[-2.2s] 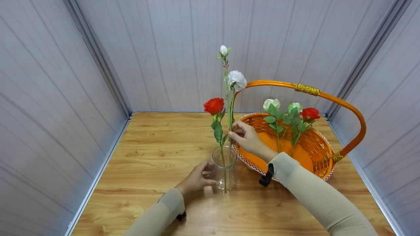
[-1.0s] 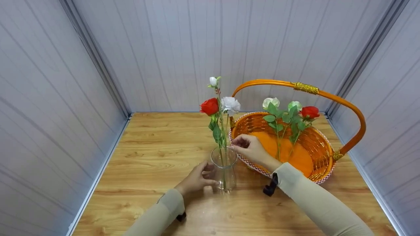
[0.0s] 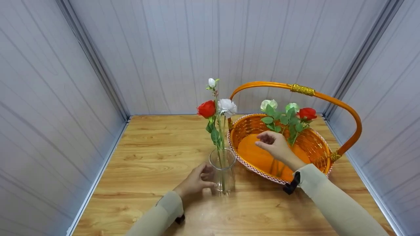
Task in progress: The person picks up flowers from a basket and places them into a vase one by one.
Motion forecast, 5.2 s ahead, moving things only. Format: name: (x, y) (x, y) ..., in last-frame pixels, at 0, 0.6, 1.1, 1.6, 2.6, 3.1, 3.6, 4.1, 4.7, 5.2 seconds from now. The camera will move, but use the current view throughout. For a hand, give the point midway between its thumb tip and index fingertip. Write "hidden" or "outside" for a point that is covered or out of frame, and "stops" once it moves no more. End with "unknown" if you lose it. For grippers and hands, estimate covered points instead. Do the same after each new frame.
right hand: (254, 140) (264, 140) (268, 143) (271, 143) (272, 148) (276, 142) (275, 144) (274, 143) (271, 140) (268, 139)

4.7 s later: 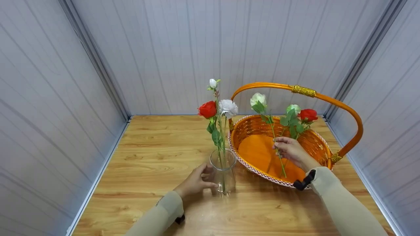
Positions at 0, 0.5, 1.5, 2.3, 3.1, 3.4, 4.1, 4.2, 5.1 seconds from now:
cream rose with leafy stem: (270, 123) (269, 121) (267, 126) (261, 128) (253, 127) (250, 121) (246, 104) (246, 101) (238, 108)
right hand: (271, 141) (269, 140) (259, 149) (250, 157) (243, 159) (241, 154) (237, 134) (236, 131) (229, 135)

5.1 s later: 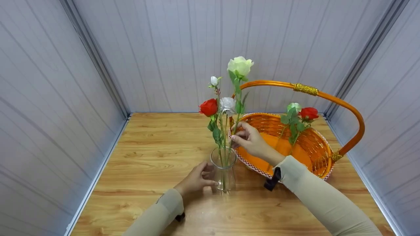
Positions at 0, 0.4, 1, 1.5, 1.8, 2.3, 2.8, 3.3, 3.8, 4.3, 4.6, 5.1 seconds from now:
cream rose with leafy stem: (239, 106) (237, 109) (231, 121) (227, 129) (219, 131) stops
right hand: (229, 133) (229, 133) (226, 145) (225, 150) (229, 147) (239, 144) (251, 142) (262, 143) (266, 146) (271, 148) stops

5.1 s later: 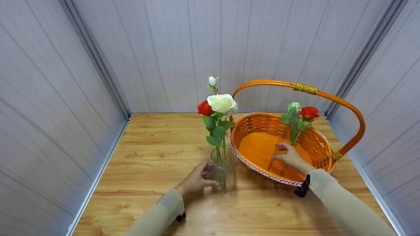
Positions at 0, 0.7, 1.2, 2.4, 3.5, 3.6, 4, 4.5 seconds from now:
pale green rose with leafy stem: (287, 125) (287, 125) (287, 125) (285, 127) (281, 125) (282, 125) (280, 124) (278, 124)
right hand: (272, 150) (268, 152) (270, 149) (277, 134) (272, 131) stops

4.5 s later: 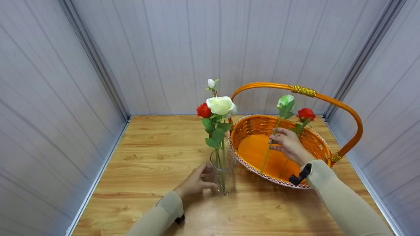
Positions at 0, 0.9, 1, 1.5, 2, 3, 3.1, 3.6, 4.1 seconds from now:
pale green rose with leafy stem: (277, 126) (270, 129) (268, 130) (267, 131) (266, 133) (267, 122) (269, 120) (272, 109) (270, 109)
right hand: (269, 131) (261, 138) (260, 139) (256, 145) (253, 149) (254, 141) (255, 138) (257, 126) (255, 121)

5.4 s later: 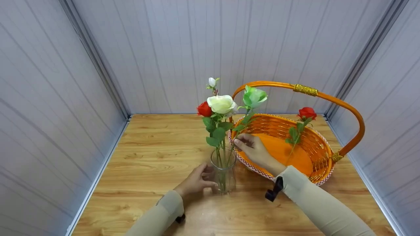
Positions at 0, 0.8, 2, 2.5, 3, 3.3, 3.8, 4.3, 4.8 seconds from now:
right hand: (232, 141) (230, 143) (259, 144) (268, 144) (276, 144) (281, 144) (290, 143) (295, 142) (294, 142)

